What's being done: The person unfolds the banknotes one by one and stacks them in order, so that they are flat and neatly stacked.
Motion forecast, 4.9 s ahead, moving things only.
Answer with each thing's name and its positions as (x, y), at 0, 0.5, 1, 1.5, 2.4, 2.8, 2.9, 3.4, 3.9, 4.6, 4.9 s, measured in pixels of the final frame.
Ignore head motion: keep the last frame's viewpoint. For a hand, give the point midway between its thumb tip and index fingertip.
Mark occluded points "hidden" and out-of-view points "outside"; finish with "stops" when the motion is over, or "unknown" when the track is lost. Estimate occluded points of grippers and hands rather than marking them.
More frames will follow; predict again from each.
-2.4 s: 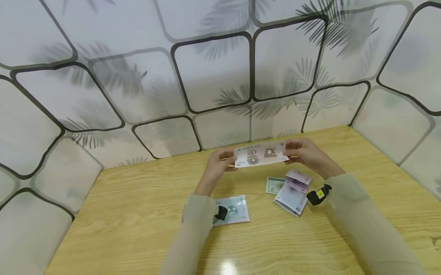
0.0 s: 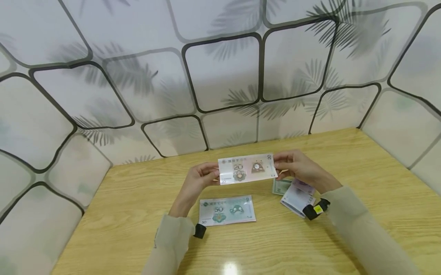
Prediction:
pale pink 20 banknote: (247, 169) (244, 170) (240, 175) (235, 183) (229, 193) (227, 196) (227, 196) (226, 203) (225, 208) stops
left hand: (220, 170) (217, 171) (214, 175) (209, 179) (205, 190) (204, 192) (204, 192) (204, 196) (203, 199) (206, 190) (214, 186)
right hand: (270, 164) (267, 167) (264, 172) (261, 180) (251, 183) (249, 187) (248, 188) (247, 193) (245, 198) (264, 178) (274, 171)

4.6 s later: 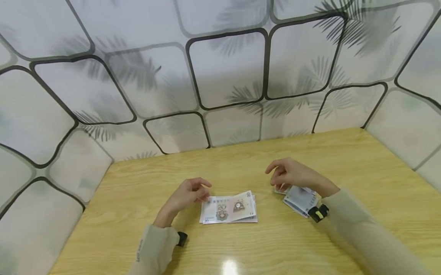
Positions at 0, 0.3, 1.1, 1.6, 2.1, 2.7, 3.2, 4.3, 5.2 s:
blue 10 banknote: (300, 200) (300, 200) (300, 200) (300, 200) (300, 200) (308, 198) (308, 197) (307, 197) (294, 181)
left hand: (209, 188) (216, 184) (240, 181) (256, 184) (270, 190) (278, 196) (283, 197) (290, 185) (263, 169)
right hand: (268, 177) (278, 170) (294, 174) (299, 182) (304, 190) (305, 196) (298, 196) (295, 192) (302, 177)

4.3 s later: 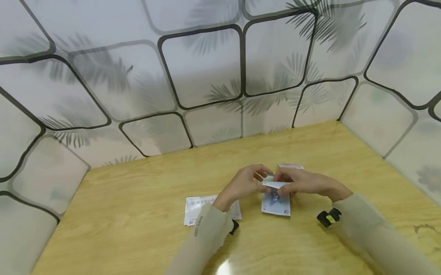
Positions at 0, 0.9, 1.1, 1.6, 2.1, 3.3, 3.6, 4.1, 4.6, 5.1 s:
blue 10 banknote: (276, 196) (265, 178) (262, 178) (257, 178) (247, 180) (225, 186) (218, 188) (213, 193) (210, 198) (210, 203)
left hand: (271, 181) (244, 166) (242, 169) (233, 172) (224, 173) (202, 179) (195, 182) (190, 186) (190, 191) (190, 196)
right hand: (276, 187) (282, 172) (281, 171) (277, 167) (268, 167) (248, 173) (242, 175) (237, 180) (235, 185) (233, 189)

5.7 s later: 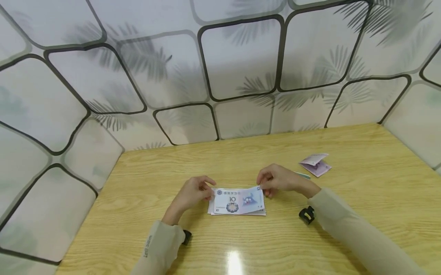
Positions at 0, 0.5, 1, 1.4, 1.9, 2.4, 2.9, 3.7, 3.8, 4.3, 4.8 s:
blue 10 banknote: (238, 201) (251, 203) stops
purple 5 banknote: (316, 164) (316, 164) (316, 164) (316, 164) (316, 164) (316, 164) (316, 164) (316, 164) (316, 164) (330, 166) (325, 165)
left hand: (214, 189) (223, 183) (234, 178) (245, 174) (258, 170) (272, 167) (284, 166) (300, 164) (304, 163) (315, 161) (315, 161)
right hand: (259, 187) (276, 174) (291, 168) (304, 166) (320, 167) (330, 165) (335, 164) (333, 165) (333, 165) (331, 165) (328, 164)

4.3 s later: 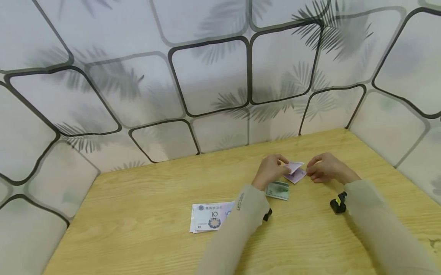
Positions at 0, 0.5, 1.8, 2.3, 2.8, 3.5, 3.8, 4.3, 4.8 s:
purple 5 banknote: (295, 172) (293, 171) (286, 165) (281, 164) (274, 163) (260, 165) (255, 167) (245, 171) (236, 175)
left hand: (290, 167) (290, 167) (269, 153) (262, 154) (254, 157) (241, 161) (237, 163) (230, 167) (223, 171)
right hand: (305, 170) (303, 169) (299, 171) (295, 163) (292, 162) (285, 162) (283, 163) (275, 167) (267, 171)

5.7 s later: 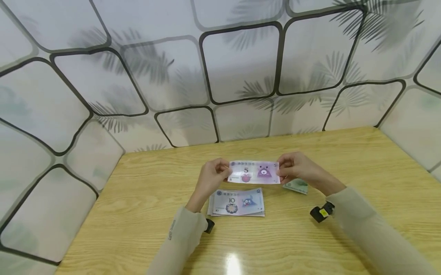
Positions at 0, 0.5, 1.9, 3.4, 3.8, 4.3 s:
purple 5 banknote: (254, 172) (249, 178) (239, 199) (249, 200) stops
left hand: (231, 169) (227, 175) (219, 190) (256, 175) (267, 176) (281, 182)
right hand: (275, 172) (269, 176) (260, 189) (299, 171) stops

